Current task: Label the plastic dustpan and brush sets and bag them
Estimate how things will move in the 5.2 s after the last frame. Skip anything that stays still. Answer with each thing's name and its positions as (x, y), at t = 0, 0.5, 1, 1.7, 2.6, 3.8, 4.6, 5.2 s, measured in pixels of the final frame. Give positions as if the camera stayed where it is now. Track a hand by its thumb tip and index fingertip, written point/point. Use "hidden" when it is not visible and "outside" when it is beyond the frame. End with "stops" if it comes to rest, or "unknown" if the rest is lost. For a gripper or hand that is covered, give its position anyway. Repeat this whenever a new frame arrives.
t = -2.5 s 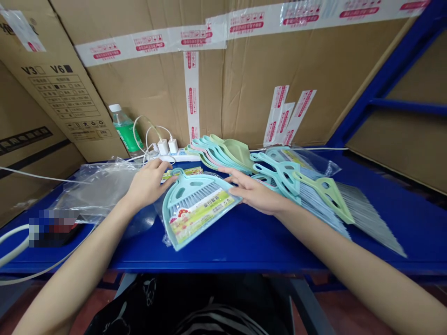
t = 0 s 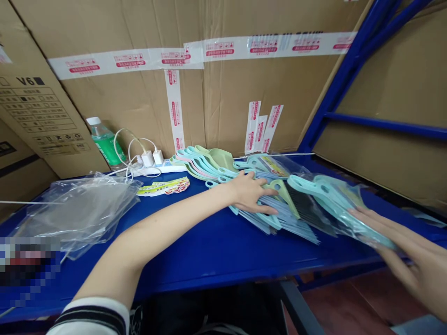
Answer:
bunch of teal brushes: (269, 209) (237, 209) (231, 212) (229, 215) (228, 219) (228, 219) (228, 219) (213, 201)
light green dustpan: (220, 158) (220, 158) (220, 158) (221, 159) (200, 164) (145, 228) (162, 239) (162, 239)
light green brush with gray bristles: (293, 198) (260, 201) (246, 200) (247, 202) (247, 202) (247, 202) (238, 192) (240, 192)
left hand: (277, 215)/(277, 193) (243, 220)/(245, 197) (230, 218)/(232, 196) (231, 214)/(230, 195) (193, 183)/(198, 162) (118, 262)/(142, 227) (164, 188)/(169, 183) (186, 204)/(191, 191)

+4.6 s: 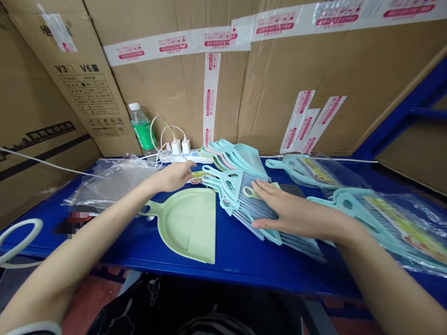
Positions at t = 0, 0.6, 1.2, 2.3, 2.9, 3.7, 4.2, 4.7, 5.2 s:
bunch of teal brushes: (244, 205) (243, 197) (243, 196) (249, 200) (253, 203) (267, 206) (279, 214) (278, 211) (267, 203)
light green brush with gray bristles: (274, 193) (276, 192) (276, 192) (273, 198) (288, 204) (295, 190) (297, 182) stops
left hand: (192, 176)/(196, 172) (212, 195)/(218, 183) (217, 186)/(215, 184) (216, 177)/(221, 166) (227, 175)/(225, 182) (233, 182)/(228, 183) (259, 216)/(243, 201) (252, 210)/(242, 199) (242, 195)/(240, 184)
right hand: (246, 221)/(247, 186) (247, 215)/(241, 184) (252, 210)/(241, 181) (252, 195)/(245, 184) (258, 177)/(252, 177) (271, 164)/(260, 158) (274, 164)/(260, 156) (267, 167)/(255, 161) (273, 164)/(262, 156)

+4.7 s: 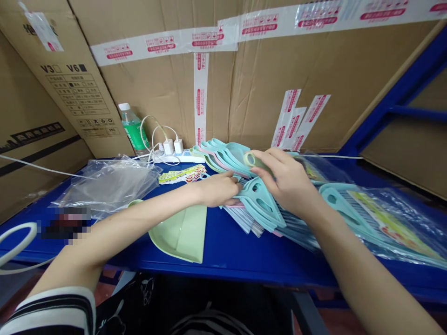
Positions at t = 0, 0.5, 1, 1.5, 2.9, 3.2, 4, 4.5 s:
bunch of teal brushes: (264, 207) (254, 200) (248, 200) (243, 191) (239, 197) (249, 206) (259, 209) (262, 204)
light green brush with gray bristles: (274, 177) (277, 176) (272, 184) (283, 188) (296, 189) (292, 198) (296, 184) (296, 186)
left hand: (241, 206)/(231, 196) (231, 192)/(229, 182) (227, 189)/(225, 184) (216, 180)/(211, 181) (207, 181)/(210, 183) (216, 188)/(218, 190) (221, 196)/(231, 184) (223, 191)/(231, 160)
right hand: (252, 165)/(241, 159) (256, 161)/(247, 154) (247, 169)/(239, 164) (265, 155)/(255, 145) (274, 150)/(261, 142) (251, 175)/(240, 174) (249, 179)/(250, 184) (259, 170)/(254, 172)

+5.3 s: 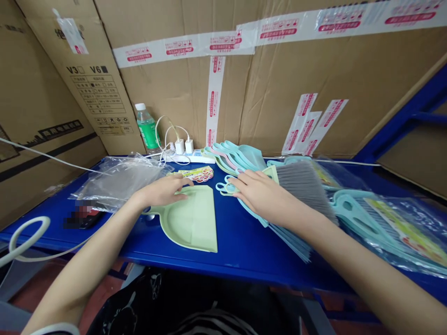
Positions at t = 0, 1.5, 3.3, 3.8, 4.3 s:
light green dustpan: (190, 218) (195, 237) (203, 236) (204, 233) (207, 233)
light green brush with gray bristles: (283, 183) (215, 234) (201, 230) stops
left hand: (184, 196)/(192, 188) (187, 189)/(175, 204) (185, 217)/(200, 209) (184, 216)/(202, 205) (186, 217)/(203, 205)
right hand: (232, 190)/(227, 186) (173, 216)/(172, 206) unknown

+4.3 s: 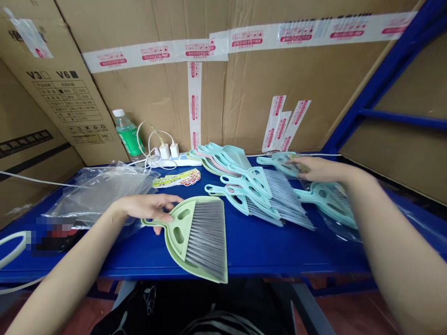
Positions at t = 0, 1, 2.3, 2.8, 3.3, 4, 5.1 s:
light green dustpan: (197, 236) (192, 230) (192, 242) (183, 228) stops
light green brush with gray bristles: (195, 232) (190, 226) (191, 235) (181, 222) stops
colorful paper label: hidden hidden hidden hidden hidden (179, 180) (194, 212)
left hand: (175, 223)/(192, 208) (171, 219)/(185, 205) (174, 224)/(190, 212) (165, 215)/(178, 205) (169, 189)/(175, 184) (163, 186)/(170, 187) (178, 194)/(183, 199)
right hand: (294, 174)/(279, 168) (288, 182)/(274, 174) (203, 194)/(199, 194) (215, 187)/(211, 193) (196, 211)/(190, 203) (194, 223)/(188, 207) (201, 206)/(187, 205)

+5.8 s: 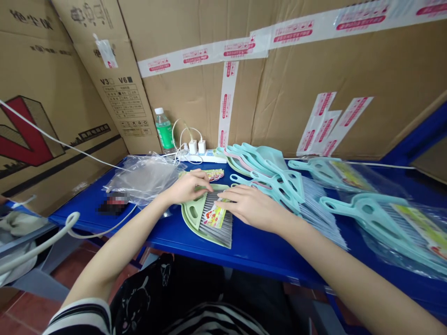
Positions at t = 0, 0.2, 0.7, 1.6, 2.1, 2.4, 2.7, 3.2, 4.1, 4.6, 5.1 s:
light green dustpan: (205, 216) (205, 215) (205, 215) (206, 216) (206, 216) (207, 216) (206, 215) (209, 220) (204, 202) (215, 211) (219, 214)
light green brush with gray bristles: (205, 212) (205, 211) (204, 210) (205, 211) (204, 211) (205, 211) (205, 210) (208, 216) (204, 200) (214, 208) (217, 211)
colorful paper label: (217, 213) (220, 211) (219, 213) (217, 216) (217, 217) (217, 217) (216, 215) (222, 221) (218, 202) (231, 211) (235, 217)
left hand: (208, 189)/(213, 194) (199, 182)/(208, 186) (200, 184)/(200, 192) (204, 186)/(206, 192) (203, 186)/(207, 191) (203, 188)/(206, 191) (202, 188)/(203, 194) (205, 191)/(206, 197) (197, 178)/(199, 184) (178, 163)/(175, 165) (164, 177)/(159, 172)
right hand: (226, 206)/(215, 208) (230, 208)/(218, 212) (228, 212)/(215, 211) (219, 224)/(214, 204) (220, 219)/(213, 202) (222, 215)/(217, 195) (223, 208)/(216, 190) (242, 199)/(222, 186) (229, 183)/(230, 158) (225, 203)/(220, 185) (232, 205)/(226, 189)

